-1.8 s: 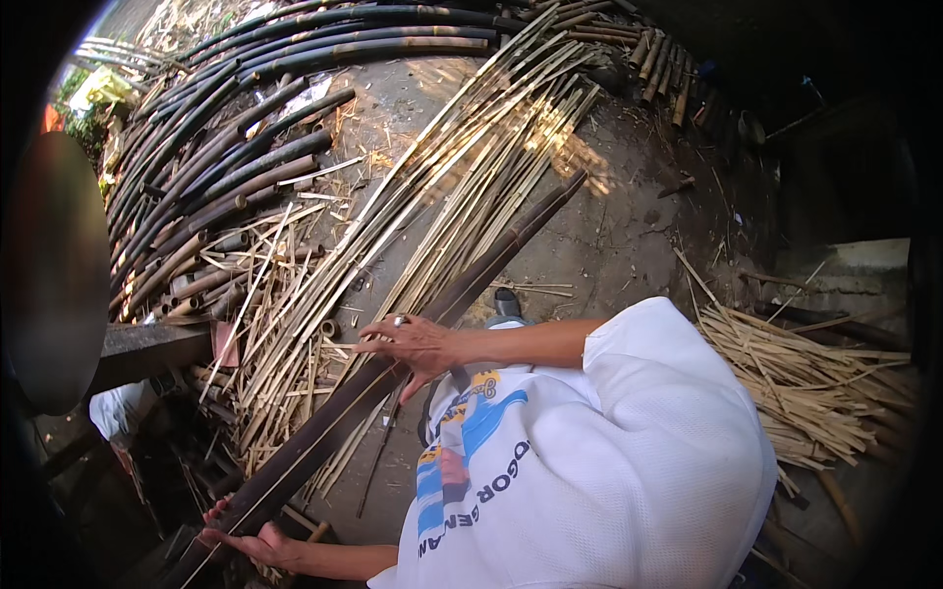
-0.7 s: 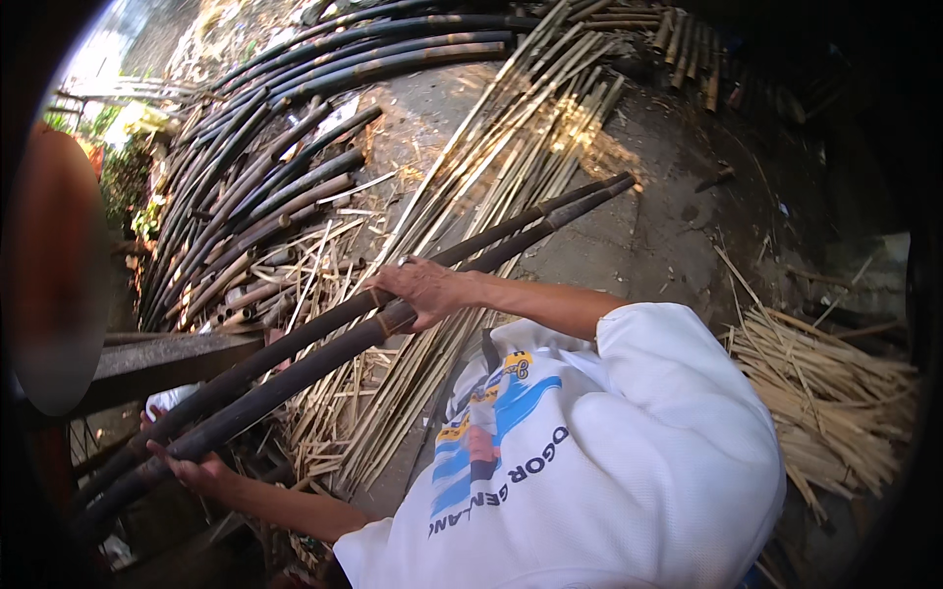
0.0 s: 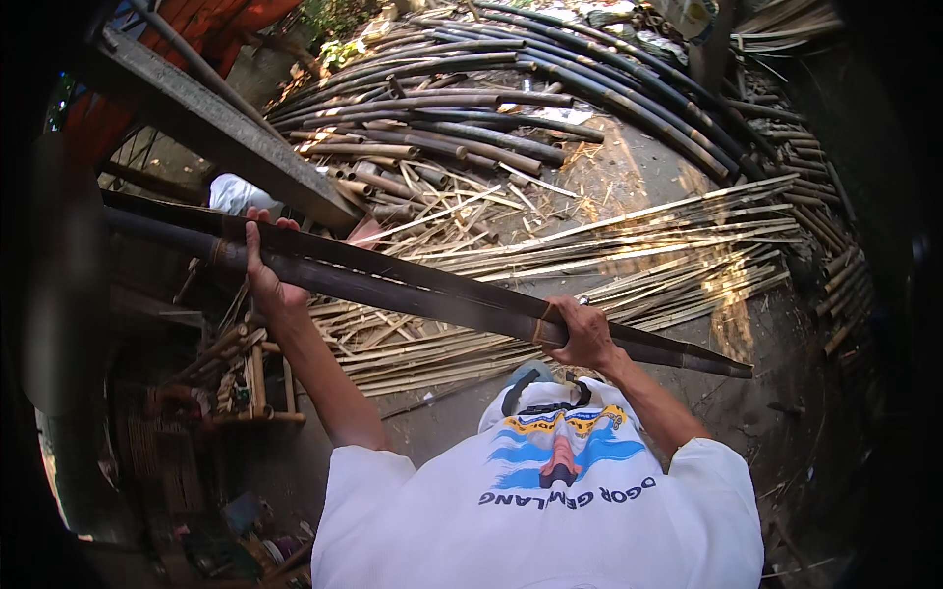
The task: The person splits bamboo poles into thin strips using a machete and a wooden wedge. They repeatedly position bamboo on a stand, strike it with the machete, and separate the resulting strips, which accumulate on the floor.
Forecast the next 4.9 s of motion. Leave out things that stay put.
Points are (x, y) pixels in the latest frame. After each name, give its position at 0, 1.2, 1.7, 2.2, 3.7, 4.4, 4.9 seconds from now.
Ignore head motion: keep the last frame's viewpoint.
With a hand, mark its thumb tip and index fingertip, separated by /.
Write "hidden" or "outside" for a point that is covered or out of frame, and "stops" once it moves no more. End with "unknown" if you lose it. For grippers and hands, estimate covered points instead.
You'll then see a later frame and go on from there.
long dark bamboo half-pole: (420, 277) (658, 393) (767, 559) hidden hidden hidden hidden
long dark bamboo half-pole: (415, 300) (640, 359) outside hidden hidden hidden hidden
left hand: (248, 226)/(255, 210) (684, 123)/(736, 128) (669, 404)/(672, 402) (707, 438)/(704, 430) (682, 503)/(678, 494) (709, 582)/(708, 576) (702, 582)/(702, 581)
right hand: (548, 343)/(550, 302) (591, 462)/(617, 470) outside outside unknown

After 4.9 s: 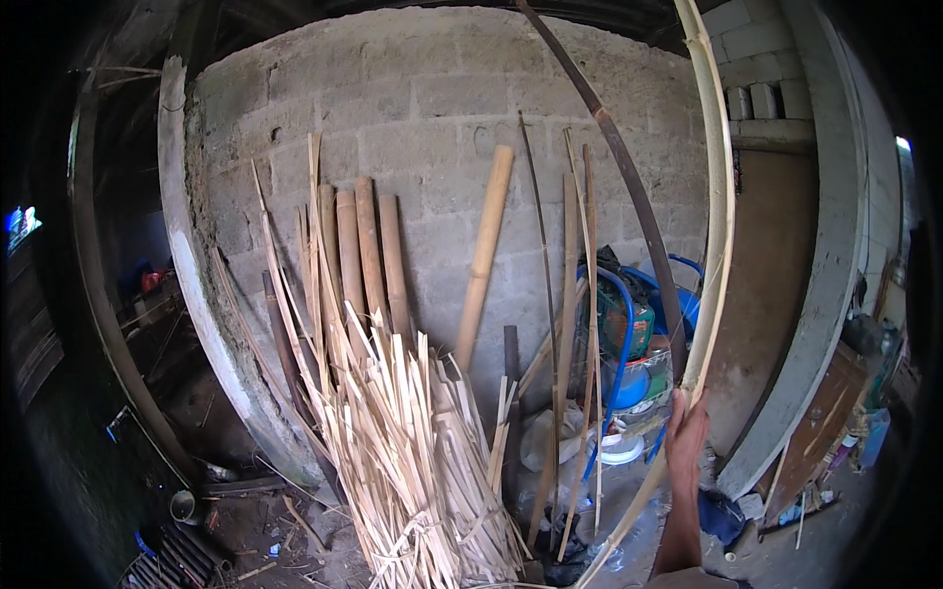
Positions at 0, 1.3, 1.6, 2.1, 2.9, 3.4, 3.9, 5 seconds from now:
long dark bamboo half-pole: (710, 317) (688, 372) (718, 361) (713, 416) (553, 422) (526, 489) (498, 465) (496, 453)
long dark bamboo half-pole: (666, 287) (666, 287) (666, 287) (698, 386) (622, 398) (566, 477) (534, 454) (507, 440)
left hand: outside (651, 582)/(642, 562) (678, 588)/(676, 583) outside (566, 499)/(578, 529) (510, 401)/(526, 433) (479, 356)/(489, 379) outside
right hand: (682, 396)/(693, 393) (675, 497)/(687, 488) (705, 512)/(721, 485) (776, 499)/(727, 495) (617, 449)/(622, 452) (540, 385)/(543, 389) (503, 333)/(509, 334) (471, 327)/(496, 319)

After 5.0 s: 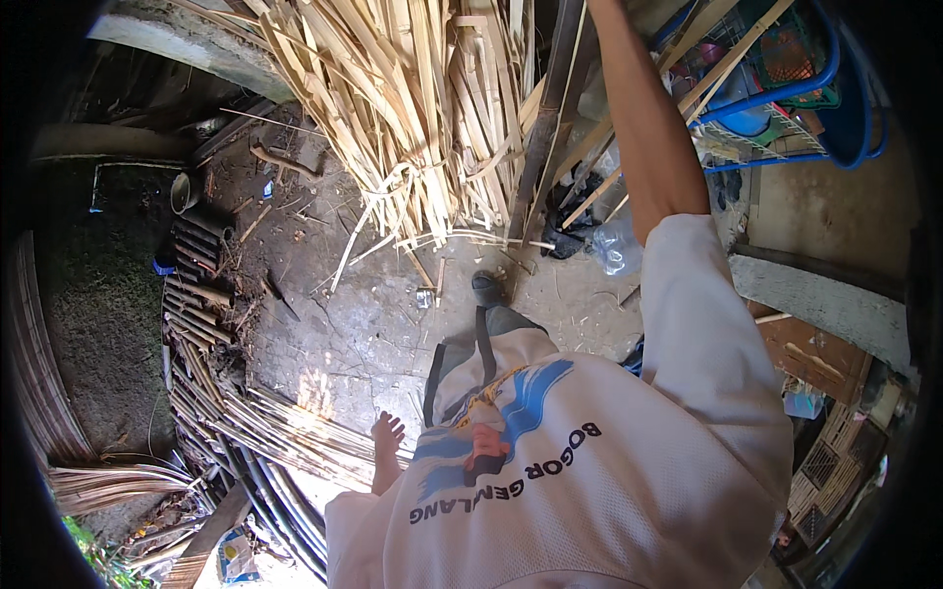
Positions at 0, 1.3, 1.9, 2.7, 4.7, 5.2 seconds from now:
long dark bamboo half-pole: (575, 96) outside stops
left hand: (385, 412)/(391, 413) (492, 438)/(499, 433) (571, 487)/(571, 479) (553, 487)/(552, 480) (582, 526)/(580, 521) (577, 532)/(578, 528)
right hand: outside (457, 347)/(460, 339) (485, 372)/(485, 366) (459, 483)/(457, 475) (694, 455)/(693, 455) (642, 507)/(641, 504)

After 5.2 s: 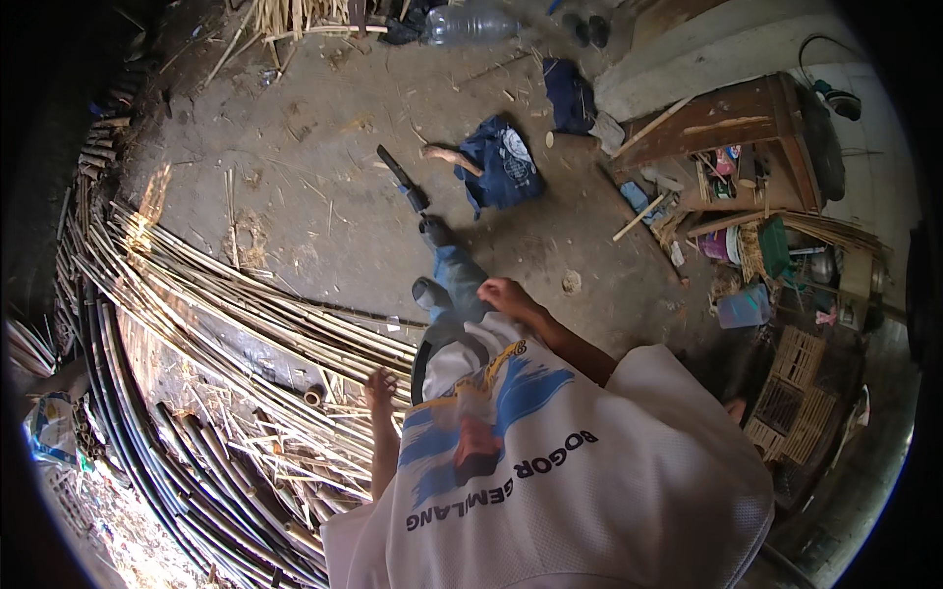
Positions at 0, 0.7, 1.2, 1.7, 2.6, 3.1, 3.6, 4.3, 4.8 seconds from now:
machete with wooden handle: hidden hidden hidden hidden hidden hidden hidden (595, 503) (603, 461)
left hand: (380, 367)/(384, 365) (367, 307)/(372, 303) (383, 333)/(386, 327) (367, 345)/(369, 339) (368, 354)/(369, 348) (363, 356)/(366, 349) (384, 364)/(386, 356) (458, 384)/(458, 376) (614, 420)/(626, 421)
right hand: (483, 291)/(484, 291) (402, 290)/(402, 289) (381, 513)/(394, 494) (387, 531)/(395, 504) (388, 540)/(406, 514) (390, 523)/(405, 494) (418, 509)/(449, 484) (300, 222)/(311, 214) (495, 364)/(490, 355)

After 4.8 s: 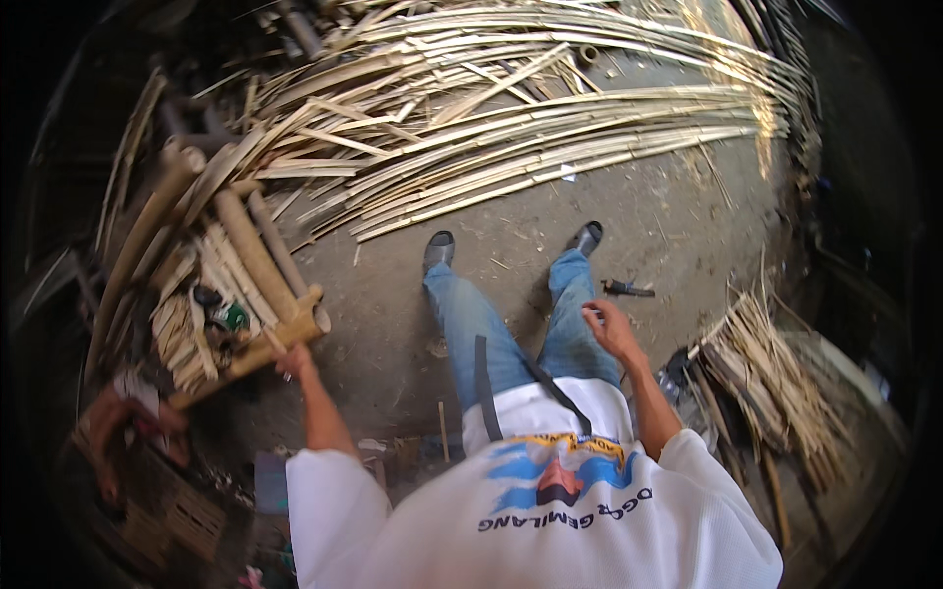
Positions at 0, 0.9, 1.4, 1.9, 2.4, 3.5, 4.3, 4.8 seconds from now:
machete with wooden handle: (253, 309) (471, 290) (598, 317) (587, 341) (609, 331) (674, 428) hidden hidden
long narrow bamboo strip: (567, 168) (567, 168) (567, 168) (530, 178) (621, 196) (689, 175) hidden (827, 365)
left hand: (293, 341)/(277, 352) (429, 350)/(430, 355) (483, 263)/(476, 264) (445, 210)/(439, 208) (485, 253)/(475, 270) (661, 226)/(635, 232) unknown
right hand: (591, 311)/(590, 307) (520, 344)/(507, 346) (547, 349)/(543, 357) (557, 349)/(552, 355) (540, 339)/(534, 346) (611, 378)/(602, 379) (797, 399)/(790, 390) (811, 562)/(807, 554)

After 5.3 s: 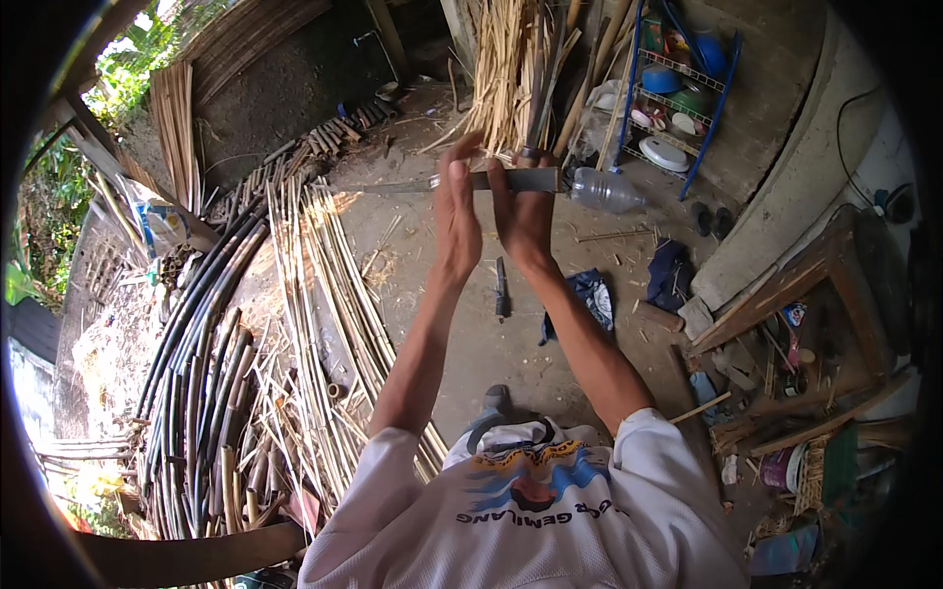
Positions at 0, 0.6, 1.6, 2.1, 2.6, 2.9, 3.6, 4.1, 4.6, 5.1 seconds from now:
machete with wooden handle: (533, 140) (520, 166) (525, 173) (541, 174) (536, 172) (555, 147) (586, 163) (581, 138) (582, 135) (571, 156)
long narrow bamboo strip: (439, 183) (396, 177) (399, 185) (413, 196) (419, 202) (433, 174) (451, 177) (496, 142) (502, 145) (472, 163)
left hand: (470, 165)/(491, 158) (457, 154)/(442, 182) (487, 156)/(469, 185) (509, 171)/(507, 180) (510, 168)/(509, 169) (524, 145)/(524, 153) (554, 142)/(531, 170) (655, 119)/(664, 116) (669, 140)/(671, 125) (624, 151)/(640, 141)
right hand: (496, 167)/(509, 170) (524, 202)/(497, 178) (552, 195)/(519, 252) (552, 199)/(510, 189) (549, 182)/(515, 182) (560, 160)/(534, 182) (569, 193)/(565, 190) (553, 181)/(564, 166) (562, 177)/(572, 160) (557, 192)/(567, 167)

